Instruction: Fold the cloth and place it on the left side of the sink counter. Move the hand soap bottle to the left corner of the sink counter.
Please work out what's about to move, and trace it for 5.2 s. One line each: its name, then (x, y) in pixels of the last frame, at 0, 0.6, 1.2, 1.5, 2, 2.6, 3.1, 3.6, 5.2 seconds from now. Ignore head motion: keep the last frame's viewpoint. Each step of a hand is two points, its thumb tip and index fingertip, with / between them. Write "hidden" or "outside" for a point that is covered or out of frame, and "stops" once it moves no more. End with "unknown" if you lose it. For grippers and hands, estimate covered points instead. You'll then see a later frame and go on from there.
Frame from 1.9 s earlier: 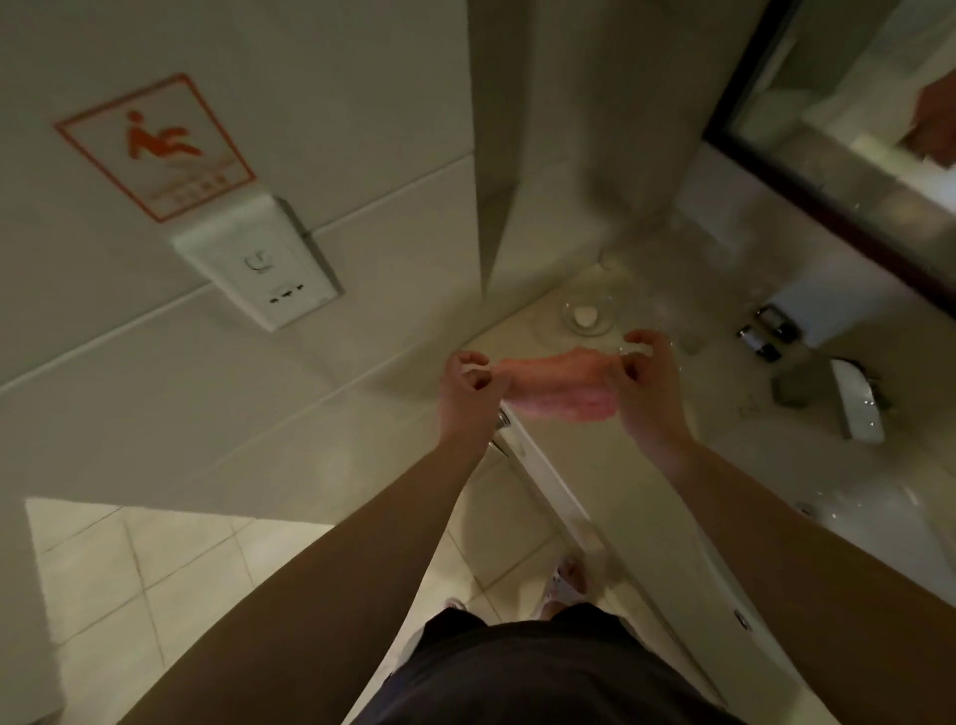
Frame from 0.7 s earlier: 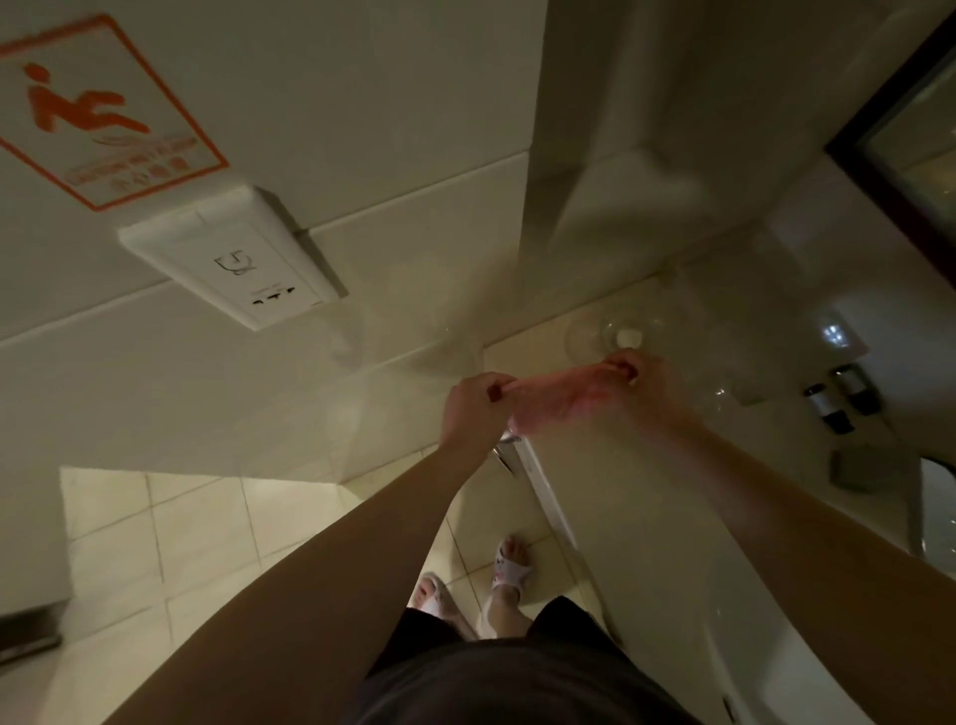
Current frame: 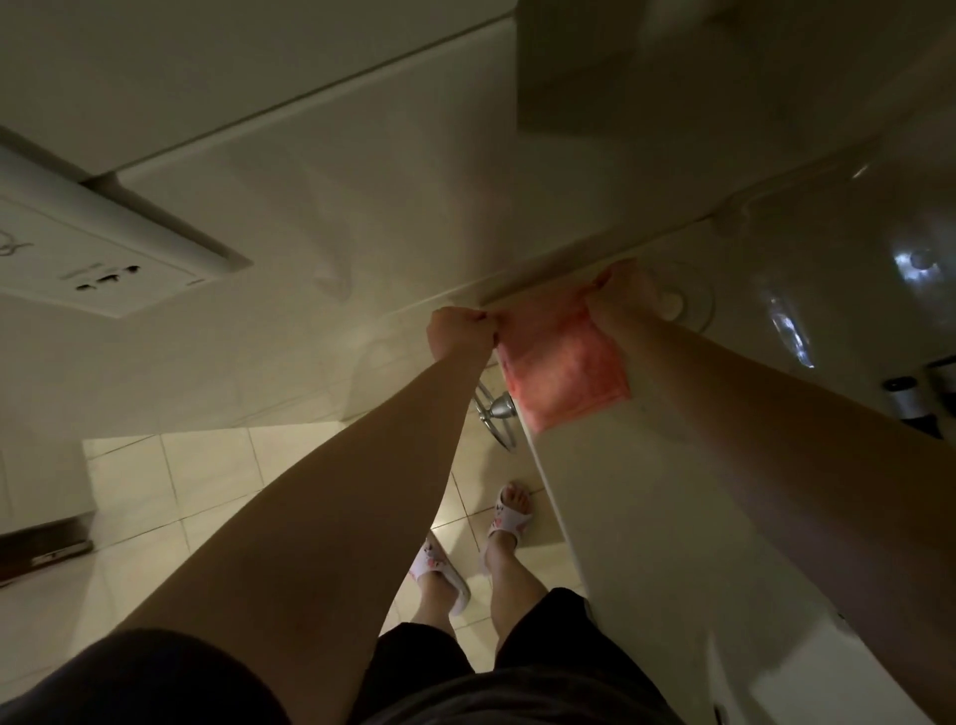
pink cloth: (560, 359) (550, 336) (548, 330) stops
left hand: (494, 323)/(498, 322) (508, 317)/(504, 304) (540, 366)/(524, 316) (534, 374)/(525, 323) (569, 439)/(589, 378) outside outside outside outside
right hand: (593, 285)/(604, 281) (575, 297)/(583, 274) (575, 347)/(587, 331) (609, 375)/(636, 364) (635, 481)/(693, 469) outside outside outside outside

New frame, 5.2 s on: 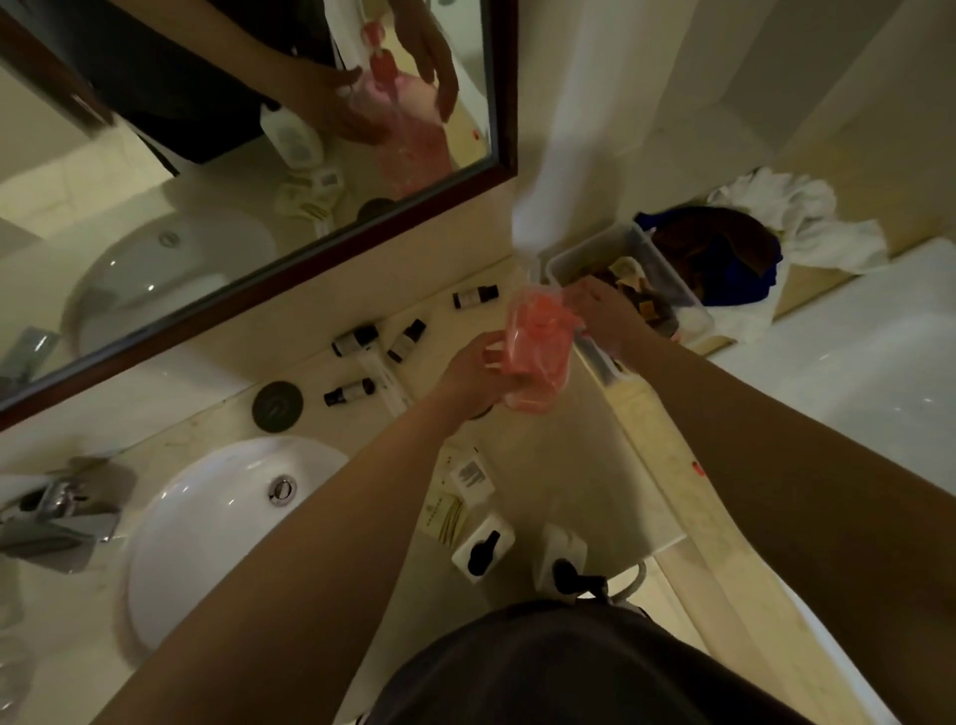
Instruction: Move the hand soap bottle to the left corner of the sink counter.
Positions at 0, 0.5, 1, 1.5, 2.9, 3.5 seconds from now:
pink hand soap bottle: (536, 348) (542, 356) (545, 372) (544, 363) outside outside
left hand: (537, 378)/(514, 341) (555, 389)/(531, 352) (552, 407)/(512, 344) (539, 391)/(507, 332) outside outside
right hand: (570, 293)/(567, 305) (571, 292)/(563, 291) (583, 333)/(581, 318) (574, 380)/(567, 302) outside outside

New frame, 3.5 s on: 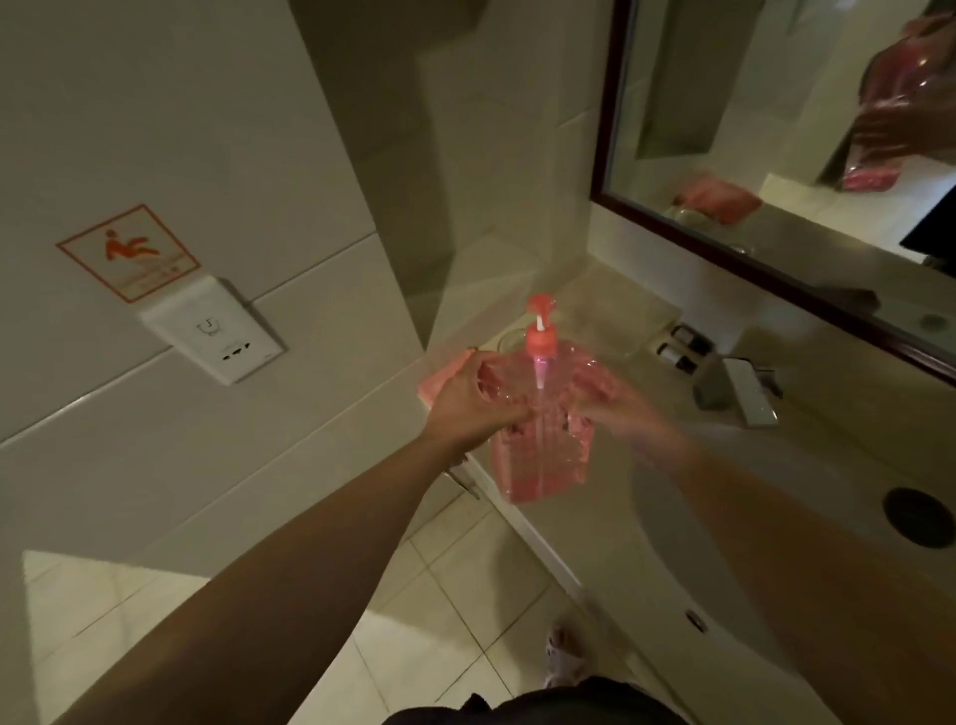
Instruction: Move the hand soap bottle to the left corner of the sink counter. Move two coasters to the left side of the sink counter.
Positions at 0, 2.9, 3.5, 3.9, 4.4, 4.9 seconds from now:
pink hand soap bottle: (539, 416) (480, 211) (482, 212) (482, 212) (482, 212) hidden
left hand: (541, 409)/(507, 363) (488, 216)/(450, 193) (537, 278)/(530, 256) (591, 332)/(597, 301) (757, 440)/(785, 404) (814, 506)/(858, 488)
right hand: (564, 406)/(561, 365) (496, 206)/(508, 209) (561, 272)/(575, 264) (632, 338)/(651, 327) (805, 465)/(839, 455) (892, 580)/(946, 593)

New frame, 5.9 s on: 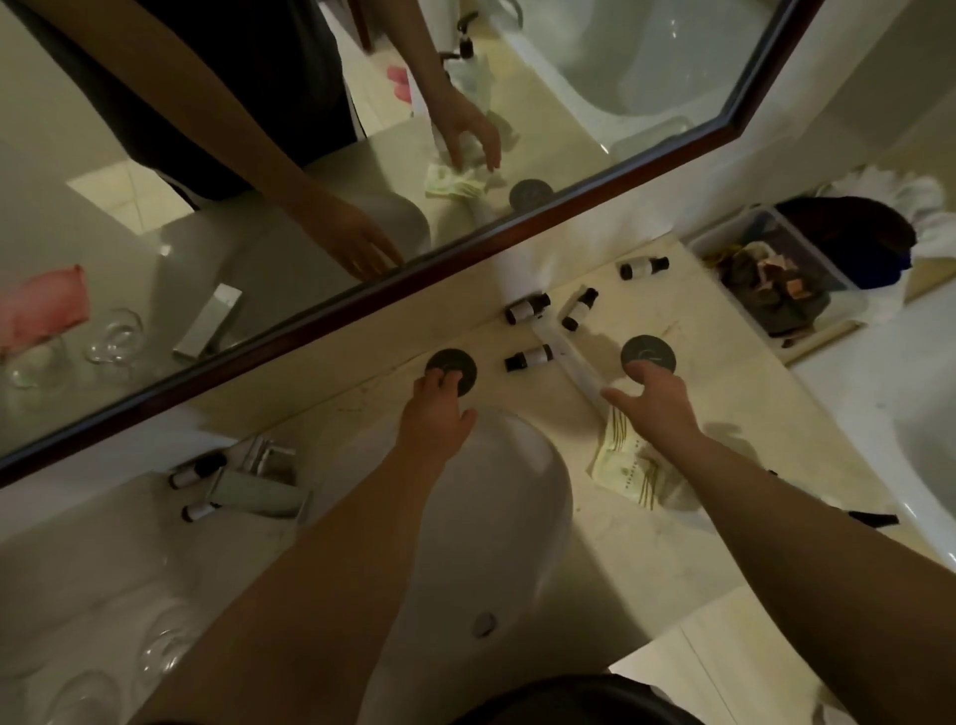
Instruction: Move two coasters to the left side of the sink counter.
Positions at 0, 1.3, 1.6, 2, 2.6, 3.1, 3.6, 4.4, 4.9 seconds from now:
round black coaster: (451, 369) (452, 367) (450, 373) (449, 381) (466, 447) (265, 684) outside outside outside
round black coaster: (648, 357) (641, 364) (638, 369) (634, 367) (573, 407) (349, 632) outside outside outside
left hand: (474, 403)/(454, 368) (477, 379)/(431, 354) (482, 379)/(411, 350) (461, 373)/(425, 361) (455, 460)/(437, 437) (248, 720)/(216, 696) outside outside outside
right hand: (602, 388)/(628, 366) (642, 368)/(674, 346) (654, 366)/(668, 350) (658, 354)/(658, 347) (588, 410)/(586, 406) (365, 625)/(366, 617) outside outside outside

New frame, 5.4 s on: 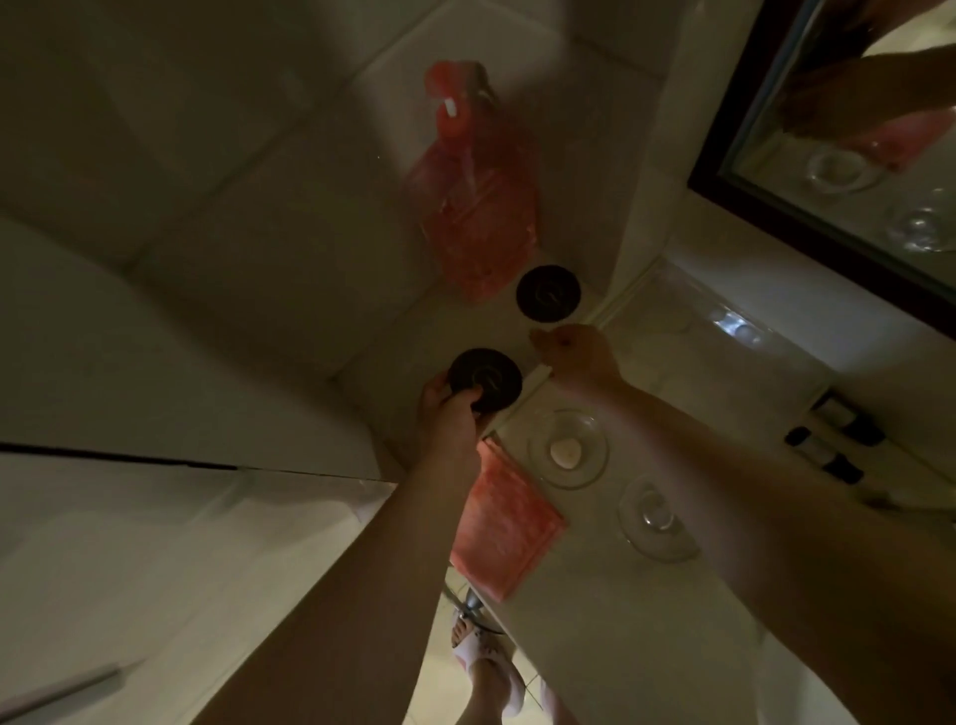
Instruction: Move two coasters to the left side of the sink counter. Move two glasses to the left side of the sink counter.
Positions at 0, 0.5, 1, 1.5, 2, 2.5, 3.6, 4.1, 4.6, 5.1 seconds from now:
round black coaster: (485, 380) (492, 348) stops
clear glass with white object inside: (568, 448) (568, 448) (568, 448) (568, 448) (568, 448) (568, 448) (572, 449) (504, 376) (478, 342) (485, 343)
empty clear glass: (659, 517) (659, 517) (659, 517) (659, 517) (659, 517) (659, 517) (666, 497) (629, 369) (551, 303) (545, 294)
left hand: (482, 388)/(457, 366) (490, 359)/(471, 342) (480, 347)/(473, 342) (473, 377)/(457, 361) (549, 450)/(538, 418) (545, 477)/(531, 451) (541, 469)/(543, 434) (498, 417)/(484, 388) (460, 372)/(449, 358) (466, 376)/(455, 358)
right hand: (535, 333)/(542, 360) (524, 347)/(530, 338) (523, 342)/(519, 337) (546, 367)/(552, 364) (653, 481)/(670, 471) (680, 548)/(724, 543) (692, 536)/(701, 517) (654, 410)/(666, 390) (569, 330)/(577, 310) (564, 312)/(569, 297)

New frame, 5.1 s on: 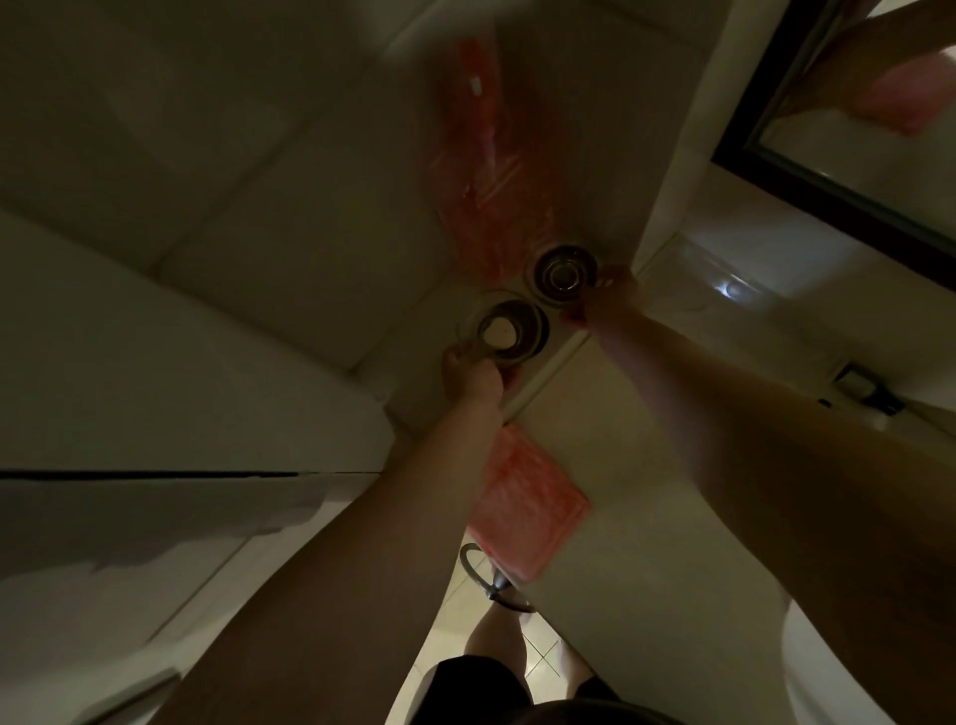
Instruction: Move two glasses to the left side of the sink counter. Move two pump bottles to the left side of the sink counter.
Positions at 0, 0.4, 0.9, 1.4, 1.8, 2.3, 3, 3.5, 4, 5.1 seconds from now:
left hand: (491, 364)/(477, 345) (497, 354)/(483, 339) (501, 360)/(486, 344) (499, 363)/(474, 340) (538, 429)/(521, 385) (582, 481)/(577, 425) outside/(822, 693) outside outside outside
right hand: (586, 294)/(593, 279) (587, 289)/(595, 274) (582, 294)/(595, 287) (579, 343)/(597, 331) (609, 407)/(637, 373) (682, 499)/(724, 471) outside outside outside outside

